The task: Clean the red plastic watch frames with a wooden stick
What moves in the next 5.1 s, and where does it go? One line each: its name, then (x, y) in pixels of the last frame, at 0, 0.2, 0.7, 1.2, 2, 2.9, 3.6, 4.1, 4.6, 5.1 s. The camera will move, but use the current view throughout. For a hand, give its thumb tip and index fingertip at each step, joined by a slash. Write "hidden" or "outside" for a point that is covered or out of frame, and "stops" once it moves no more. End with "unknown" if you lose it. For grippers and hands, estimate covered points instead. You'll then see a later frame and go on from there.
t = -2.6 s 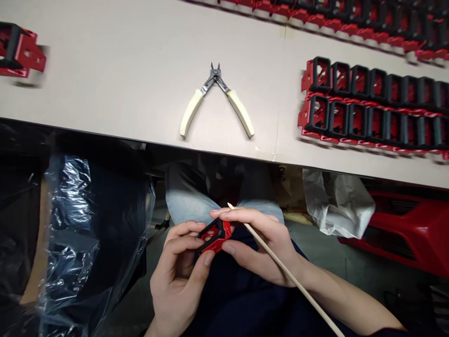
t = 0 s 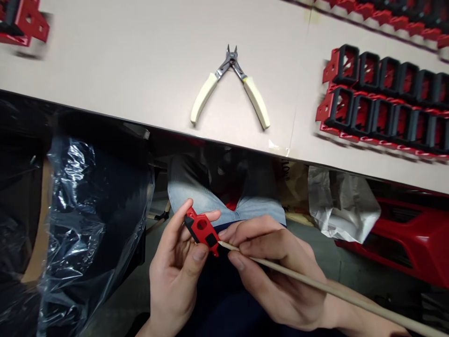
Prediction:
red and black watch frame: (202, 231) (202, 232) (204, 231) (203, 230) (204, 230) (204, 227) (194, 230) (196, 235) (204, 245) (204, 230)
wooden stick: (323, 286) (320, 291) (301, 290) (303, 294) (302, 292) (301, 290) (259, 267) (277, 258) (286, 274) (264, 266)
left hand: (202, 237)/(189, 202) (204, 239)/(187, 203) (209, 235)/(191, 204) (204, 235)/(190, 203) (204, 235)/(191, 203) (202, 231)/(191, 202) (206, 234)/(185, 207) (202, 240)/(182, 211) (211, 256)/(190, 221) (211, 237)/(190, 207)
right hand: (233, 260)/(239, 267) (233, 261)/(235, 271) (233, 260)/(232, 265) (233, 262)/(232, 269) (233, 257)/(231, 262) (231, 256)/(226, 262) (219, 235)/(209, 228) (244, 221)/(236, 211) (255, 267)/(241, 252) (239, 247)/(224, 234)

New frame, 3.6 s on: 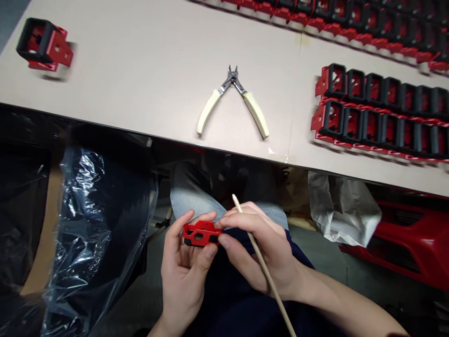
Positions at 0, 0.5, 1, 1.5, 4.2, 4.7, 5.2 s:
red and black watch frame: (201, 234) (203, 239) (211, 249) (210, 235) (353, 69) (351, 64) (351, 64)
wooden stick: (265, 268) (281, 259) (290, 272) (269, 267) (318, 55) (318, 55) (296, 87)
bunch of red and black watch frames: (363, 126) (363, 126) (363, 126) (363, 126) (363, 126) (355, 120) (353, 119)
left hand: (212, 239)/(192, 213) (209, 244)/(189, 216) (218, 259)/(196, 226) (217, 241)/(197, 212) unknown
right hand: (225, 238)/(217, 231) (249, 225)/(242, 215) (261, 268)/(248, 251) (245, 250)/(231, 237) (401, 33)/(368, 54) (332, 107)/(335, 117) (328, 104)/(325, 116)

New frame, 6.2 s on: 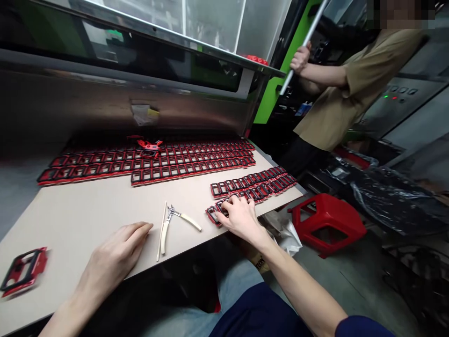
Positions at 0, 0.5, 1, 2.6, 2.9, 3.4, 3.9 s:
bunch of red and black watch frames: (226, 211) (226, 209) outside outside outside outside outside
left hand: (141, 235)/(152, 229) (139, 235)/(156, 220) unknown
right hand: (215, 212)/(220, 210) (220, 212)/(225, 217) outside outside unknown

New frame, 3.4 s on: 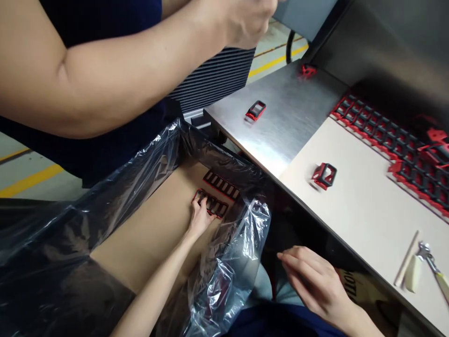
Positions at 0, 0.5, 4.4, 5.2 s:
bunch of red and black watch frames: hidden hidden (278, 242) (175, 220)
right hand: (290, 265)/(277, 259) (281, 269)/(268, 263) (282, 299)/(274, 283) (178, 238)/(173, 230)

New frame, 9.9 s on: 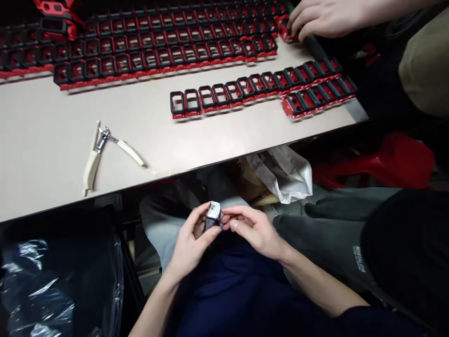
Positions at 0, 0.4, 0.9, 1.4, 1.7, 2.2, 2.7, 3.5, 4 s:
black pocket tissue pack: (213, 216) (204, 223) (205, 223) (210, 236) (205, 230) (207, 226) (217, 227) (221, 212) (207, 212)
white tissue: hidden hidden hidden (215, 223) (208, 216) (210, 216) (226, 210) (237, 198) (234, 198)
left hand: (218, 224)/(214, 207) (191, 209)/(207, 202) (197, 208)/(207, 203) (204, 220)/(215, 220) (196, 216)/(207, 214) (198, 222)/(209, 213) (212, 218)/(221, 213) (234, 209)/(223, 192) (219, 202)/(209, 193)
right hand: (227, 224)/(218, 216) (211, 213)/(205, 209) (208, 214)/(209, 219) (221, 195)/(218, 203) (221, 202)/(217, 205) (218, 215)/(214, 219) (239, 203)/(234, 205) (245, 188)/(245, 191) (248, 190)/(246, 192)

